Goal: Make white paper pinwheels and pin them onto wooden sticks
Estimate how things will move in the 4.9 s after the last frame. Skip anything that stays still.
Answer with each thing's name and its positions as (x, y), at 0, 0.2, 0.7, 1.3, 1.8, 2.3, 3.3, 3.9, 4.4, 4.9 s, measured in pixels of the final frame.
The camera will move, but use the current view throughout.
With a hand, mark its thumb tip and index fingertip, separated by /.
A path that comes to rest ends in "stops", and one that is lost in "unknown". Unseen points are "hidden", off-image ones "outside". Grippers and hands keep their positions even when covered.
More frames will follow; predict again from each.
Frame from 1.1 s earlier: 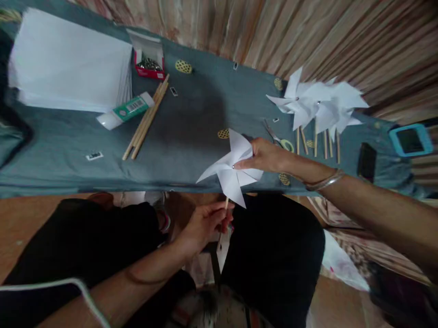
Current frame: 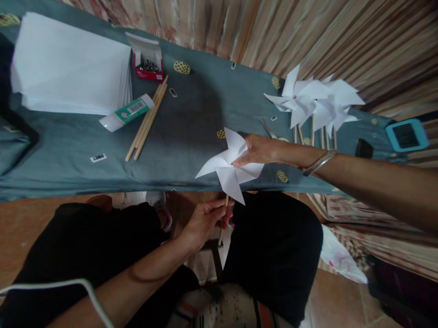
white paper pinwheel on a wooden stick: (231, 169) (231, 170) (231, 169) (231, 169) (231, 168) (231, 169) (231, 168) (234, 155) (243, 111) (238, 63)
left hand: (235, 208)/(236, 207) (235, 207)/(236, 206) (233, 209)/(233, 206) (232, 208)/(234, 206) (234, 207)/(234, 205) (233, 207)/(234, 206) (235, 208)/(236, 205) (236, 199)/(238, 194) (251, 165)/(242, 162) (238, 128)/(234, 120)
right hand: (234, 167)/(237, 165) (233, 168)/(236, 165) (232, 168)/(236, 167) (233, 168)/(239, 164) (232, 167)/(239, 163) (234, 166)/(239, 163) (233, 166)/(239, 164) (239, 152)/(236, 150) (272, 103)/(257, 107) (242, 131)/(229, 145)

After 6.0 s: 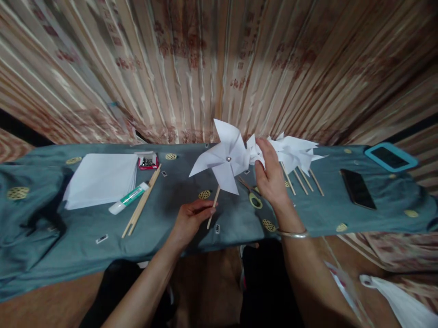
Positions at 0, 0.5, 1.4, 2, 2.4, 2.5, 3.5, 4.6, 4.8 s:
white paper pinwheel on a wooden stick: (226, 163) (225, 162) (227, 163) (223, 160) (217, 158) stops
right hand: (256, 162)/(254, 140) (247, 175)/(233, 166) (242, 177)/(230, 160) (237, 179)/(227, 162) (235, 187)/(224, 190) (240, 181)/(230, 185) (249, 172)/(237, 157) (249, 172)/(236, 160) (243, 179)/(227, 177)

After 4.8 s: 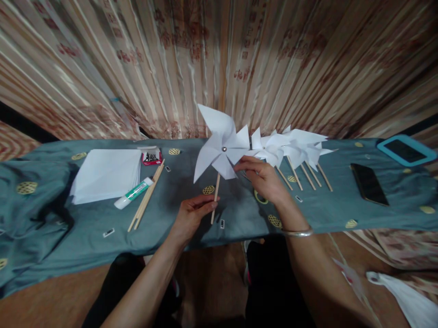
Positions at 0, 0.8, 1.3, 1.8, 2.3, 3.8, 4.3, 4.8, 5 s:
white paper pinwheel on a wooden stick: (223, 153) (220, 152) (259, 138) (266, 143) (261, 148) (256, 152) stops
green-handled scissors: (259, 195) (259, 195) (259, 195) (263, 187) (233, 191) (226, 196) (192, 225) stops
left hand: (219, 203)/(218, 198) (230, 196)/(227, 191) (252, 212)/(262, 201) (260, 207)/(262, 203) (232, 214)/(234, 210) (224, 219)/(230, 211) (163, 202)/(167, 194) (148, 211)/(155, 202) (147, 211)/(155, 201)
right hand: (248, 173)/(232, 171) (220, 188)/(219, 188) (258, 167)/(257, 170) (267, 166)/(266, 170) (266, 172)/(265, 176) (261, 165)/(264, 172) (206, 190)/(208, 184) (200, 199)/(193, 195) (190, 204)/(183, 199)

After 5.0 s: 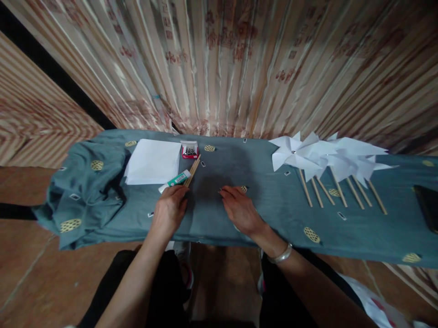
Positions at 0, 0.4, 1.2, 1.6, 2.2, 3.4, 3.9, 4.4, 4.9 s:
green-handled scissors: (226, 220) (226, 220) (226, 220) (226, 220) (226, 220) (226, 220) (226, 220) (230, 210) (208, 193)
square white paper sheet: hidden hidden hidden hidden (153, 165) (147, 164) (216, 150) (281, 161) (252, 194)
wooden stick: (190, 179) (189, 184) (193, 186) (190, 189) stops
left hand: (184, 199)/(191, 191) (186, 197)/(191, 189) (188, 200)/(194, 192) (209, 207)/(212, 197) (214, 210)/(219, 197) (217, 214)/(222, 202) (236, 231)/(238, 214) (225, 203)/(227, 187) (208, 202)/(217, 197)
right hand: (224, 199)/(216, 193) (218, 197)/(211, 191) (212, 190)/(209, 185) (182, 174)/(184, 177) (151, 184)/(153, 165) (145, 171)/(154, 174) (227, 151)/(227, 157) (291, 172)/(282, 174) (258, 213)/(249, 205)

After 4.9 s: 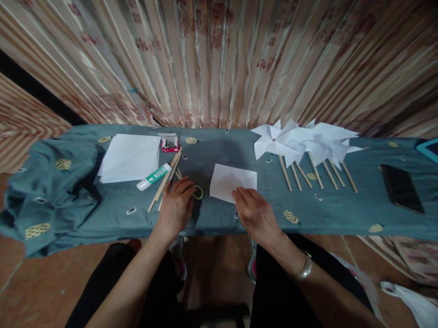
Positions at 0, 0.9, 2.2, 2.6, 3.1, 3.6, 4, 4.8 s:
square white paper sheet: (233, 184) (233, 193) (230, 189) (234, 191) (232, 192) (230, 193) (230, 193) (241, 201)
left hand: (190, 196)/(200, 190) (221, 215)/(225, 198) (240, 232)/(236, 205) (236, 231)/(235, 206) (215, 225)/(220, 214) (206, 226)/(208, 222) (212, 219)/(214, 193) (212, 212)/(228, 197)
right hand: (239, 202)/(231, 195) (251, 198)/(247, 188) (238, 195)/(238, 179) (250, 194)/(257, 175) (262, 190)/(264, 175) (269, 186)/(263, 175) (240, 196)/(242, 177) (260, 205)/(253, 207)

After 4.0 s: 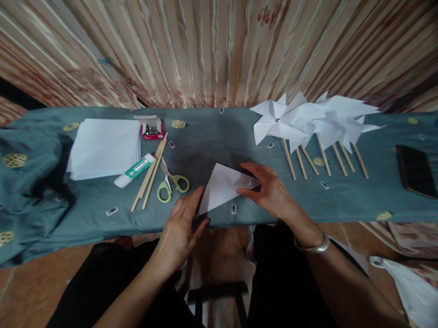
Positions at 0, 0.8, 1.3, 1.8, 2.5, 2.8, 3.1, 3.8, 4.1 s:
square white paper sheet: (225, 186) (237, 196) (228, 191) (235, 206) (239, 192) stops
left hand: (205, 216)/(205, 189) (205, 209)/(222, 193) (201, 197)/(216, 189) (223, 224)/(232, 218) (221, 196)/(220, 182) (226, 200)/(233, 186) (241, 221)/(246, 199) stops
right hand: (237, 188)/(238, 166) (259, 201)/(251, 204) (264, 202)/(251, 200) (250, 221)/(237, 215) (253, 198)/(254, 182) (254, 194)/(254, 183) (254, 190)/(255, 180) stops

